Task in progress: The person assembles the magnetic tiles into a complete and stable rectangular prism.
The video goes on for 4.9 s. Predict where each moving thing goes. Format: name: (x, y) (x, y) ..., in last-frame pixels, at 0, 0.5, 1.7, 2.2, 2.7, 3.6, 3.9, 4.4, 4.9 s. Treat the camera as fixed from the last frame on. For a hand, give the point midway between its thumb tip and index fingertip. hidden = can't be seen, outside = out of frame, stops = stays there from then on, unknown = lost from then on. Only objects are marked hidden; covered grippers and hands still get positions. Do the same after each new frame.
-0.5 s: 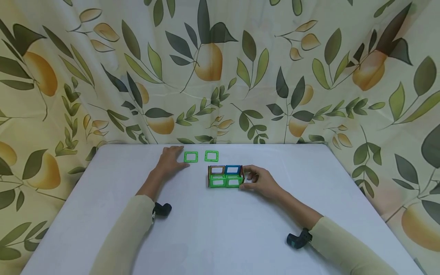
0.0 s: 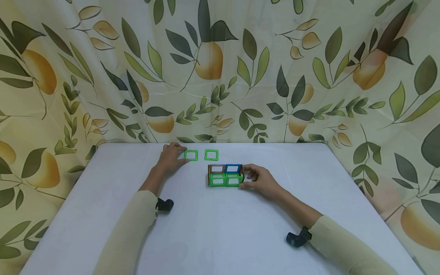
green square magnetic tile: (190, 155) (190, 154) (203, 158) (214, 164) (218, 168) stops
left hand: (195, 154) (194, 154) (208, 159) (217, 165) (222, 169) (222, 170) (222, 170) (217, 156) (212, 149)

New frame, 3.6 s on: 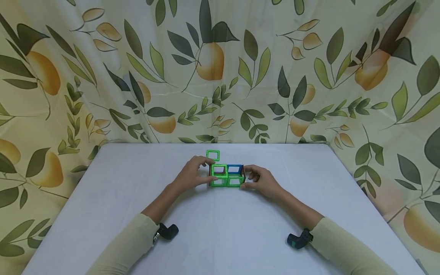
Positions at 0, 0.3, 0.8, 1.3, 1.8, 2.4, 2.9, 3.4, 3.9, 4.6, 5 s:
green square magnetic tile: (212, 155) (212, 155) (212, 155) (212, 155) (212, 155) (213, 155) (212, 153) (214, 149) (220, 147) (229, 157) (234, 162)
left hand: (223, 171) (223, 171) (218, 156) (213, 149) (214, 153) (217, 153) (216, 154) (216, 149) (222, 148) (232, 158) (237, 163)

